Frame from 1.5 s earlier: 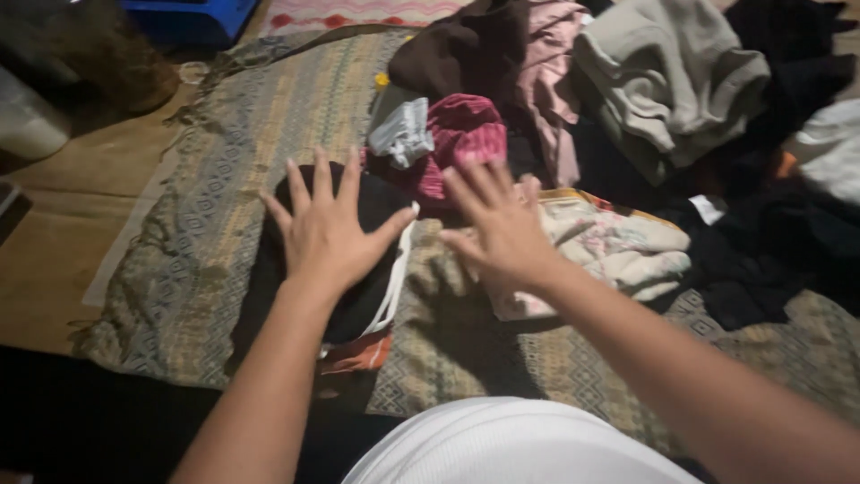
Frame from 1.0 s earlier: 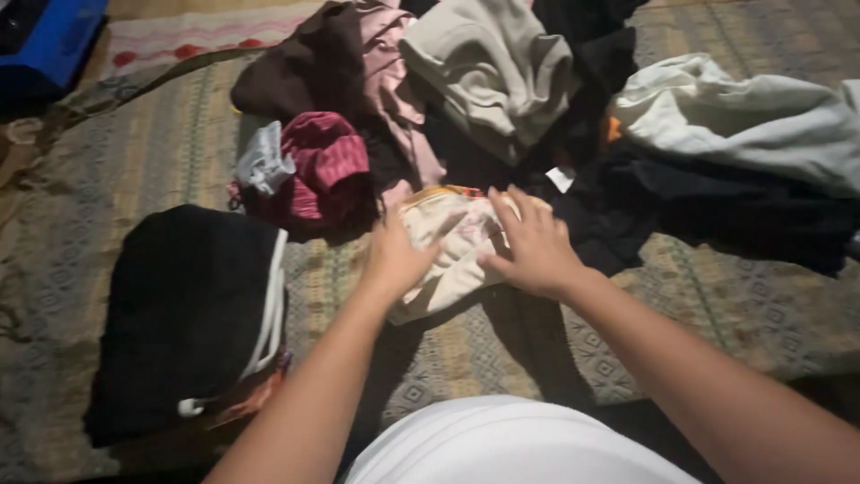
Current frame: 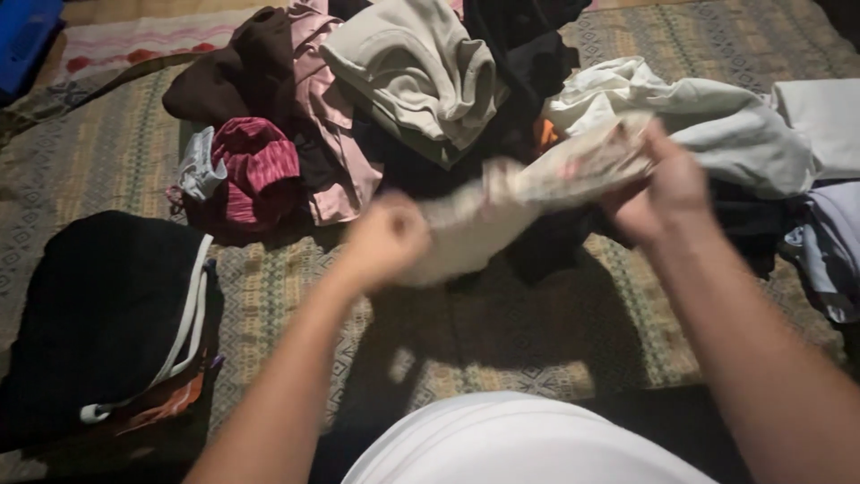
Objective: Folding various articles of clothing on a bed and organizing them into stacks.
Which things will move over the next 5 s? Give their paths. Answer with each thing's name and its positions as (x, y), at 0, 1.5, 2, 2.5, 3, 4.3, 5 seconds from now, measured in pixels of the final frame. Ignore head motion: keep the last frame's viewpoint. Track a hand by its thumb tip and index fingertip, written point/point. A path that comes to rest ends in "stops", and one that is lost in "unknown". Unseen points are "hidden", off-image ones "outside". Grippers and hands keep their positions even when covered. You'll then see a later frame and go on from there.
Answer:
cream floral shorts: (517, 195) (485, 268) (526, 285) (510, 233) (447, 236) (440, 246) (476, 258)
left hand: (414, 224)/(406, 222) (360, 274)/(324, 253) (444, 219)/(446, 214) (370, 272)/(370, 253) (341, 106)/(312, 40) (309, 295)/(301, 294) (310, 278)/(289, 268)
right hand: (651, 126)/(613, 120) (585, 264)/(591, 267) (464, 246)/(453, 213) (604, 119)/(591, 126) (590, 107)/(591, 67) (518, 231)/(496, 244) (666, 251)/(665, 266)

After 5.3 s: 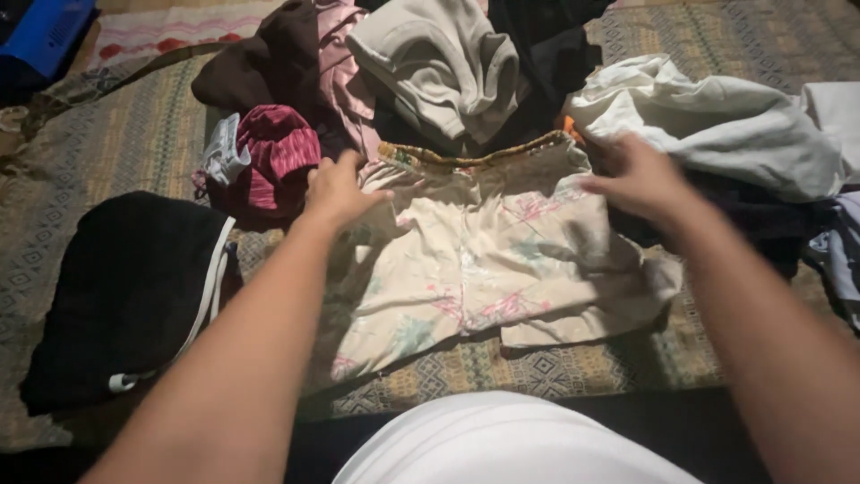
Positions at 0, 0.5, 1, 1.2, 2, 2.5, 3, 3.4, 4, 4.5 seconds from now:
cream floral shorts: (477, 249) (470, 241) (464, 236) (464, 235) (470, 261) (469, 266) (507, 247) (530, 226) (428, 99) (426, 220)
left hand: (390, 195)/(361, 160) (372, 137)/(368, 148) (326, 128)/(331, 134) (314, 131)/(320, 137) (451, 132)/(445, 139) (463, 154)/(447, 168) (474, 182)/(464, 154) (546, 163)/(484, 158) (264, 140)/(271, 133) (434, 283)/(396, 255)
right hand: (583, 189)/(611, 163) (569, 143)/(574, 156) (602, 118)/(595, 127) (605, 115)/(601, 126) (480, 126)/(480, 136) (492, 172)/(471, 148) (523, 119)/(514, 86) (530, 54)/(516, 15) outside (545, 195)/(534, 171)

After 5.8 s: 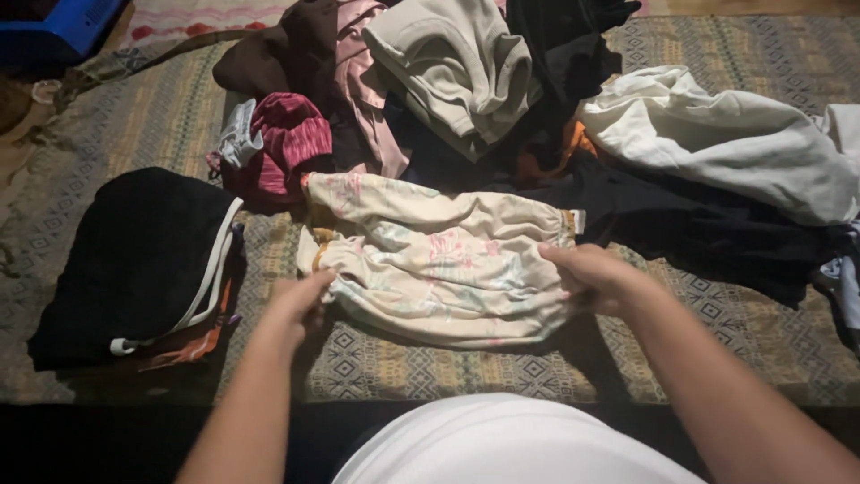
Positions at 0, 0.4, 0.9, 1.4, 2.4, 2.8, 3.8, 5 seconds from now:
cream floral shorts: (437, 262) (444, 277) (448, 279) (442, 289) (452, 256) (406, 257) (446, 267) (444, 269)
left hand: (322, 269)/(317, 278) (300, 289)/(274, 291) (291, 249)/(292, 249) (325, 303)/(293, 303) (348, 226)/(330, 235) (345, 239)/(345, 245) (352, 195)/(333, 194) (323, 317)/(304, 320)
right hand: (556, 246)/(550, 266) (570, 265)/(579, 264) (582, 245)/(590, 248) (560, 268)/(599, 267) (559, 212)/(600, 208) (446, 236)/(481, 198) (564, 224)/(577, 227) (586, 299)/(587, 301)

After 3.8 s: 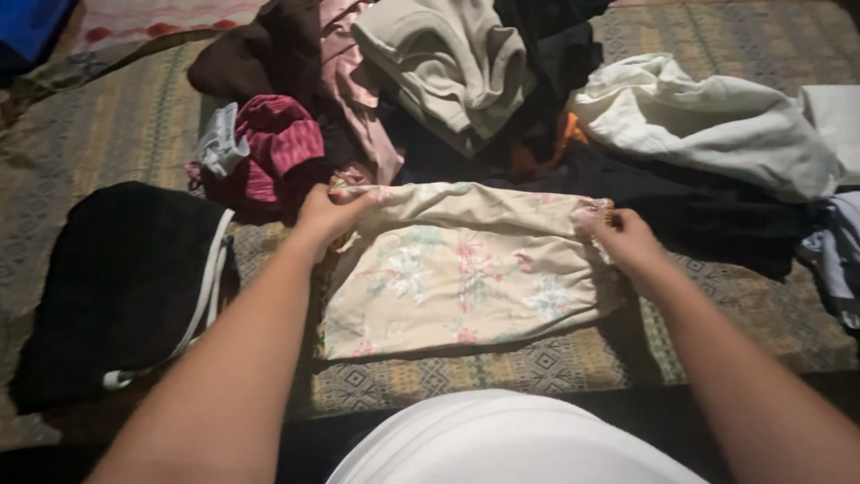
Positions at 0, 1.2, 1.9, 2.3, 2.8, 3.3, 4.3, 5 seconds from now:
cream floral shorts: (468, 269) (468, 272) (452, 259) (441, 250) (471, 217) (499, 243) (485, 234) (237, 180)
left hand: (369, 198)/(346, 197) (345, 327)/(322, 331) (366, 271)/(333, 275) (377, 239)/(372, 223) (511, 239)/(504, 205) (510, 239)/(490, 199) (479, 240)/(470, 235) (174, 223)/(193, 182)
right hand: (586, 221)/(596, 223) (615, 297)/(613, 298) (541, 258)/(565, 224) (471, 291)/(472, 248) (538, 211)/(518, 234) (533, 243)/(542, 257) (497, 216)/(490, 231) (257, 152)/(246, 151)

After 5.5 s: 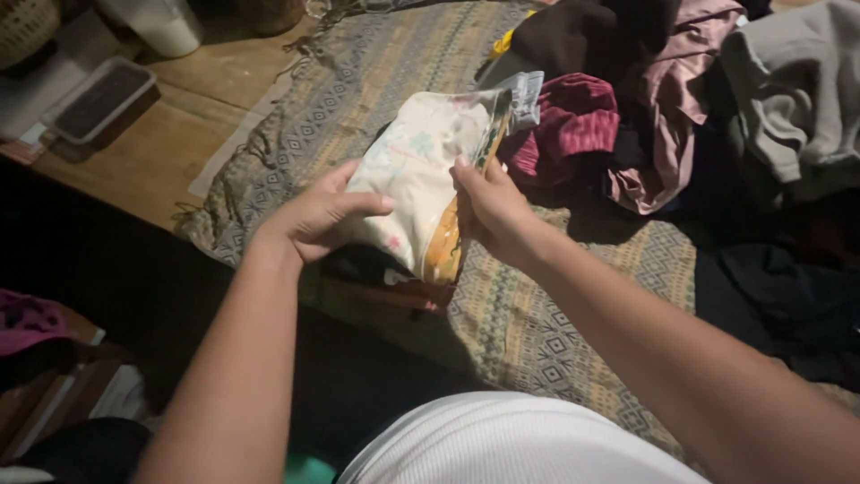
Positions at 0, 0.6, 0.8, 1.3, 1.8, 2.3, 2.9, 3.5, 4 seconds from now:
cream floral shorts: (427, 181) (397, 183) (396, 196) stops
beige tank top: (800, 101) (800, 101) (800, 101) (800, 101) (800, 101) (800, 101) (792, 111) (778, 321) outside
left hand: (389, 203)/(395, 164) (361, 212)/(317, 153) (421, 202)/(372, 141) (456, 238)/(409, 153) (570, 217)/(538, 115) (765, 156)/(785, 52) (793, 86)/(804, 62) outside (767, 114)/(830, 77)
right hand: (460, 155)/(458, 170) (450, 125)/(482, 108) (416, 124)/(427, 72) (429, 180)/(429, 136) (644, 216)/(692, 160) (751, 343)/(789, 287) (839, 297)/(840, 275) outside outside

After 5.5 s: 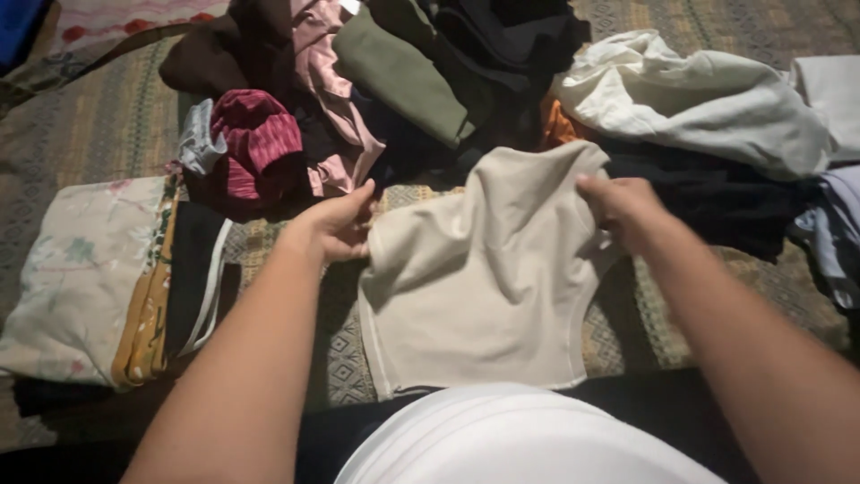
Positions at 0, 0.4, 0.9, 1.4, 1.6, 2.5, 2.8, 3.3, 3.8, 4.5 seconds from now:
beige tank top: (484, 276) (494, 264) (472, 236) (493, 230) (495, 227) (515, 229) (481, 156) (441, 181) (460, 201) (471, 249)
left hand: (379, 187)/(389, 207) (419, 225)/(412, 230) (349, 180)/(313, 159) (417, 216)/(360, 157) (398, 238)/(382, 206) (411, 193)/(419, 167) (329, 113)/(328, 54) (356, 253)/(340, 255) (364, 277)/(349, 280) (362, 243)/(352, 262)
right hand: (577, 184)/(590, 190) (616, 156)/(621, 155) (605, 154)/(633, 137) (551, 215)/(555, 221) (577, 204)/(573, 195) (610, 174)/(620, 190) (592, 91)/(589, 59) (514, 230)/(543, 238) (578, 224)/(590, 226) (575, 219)/(583, 215)

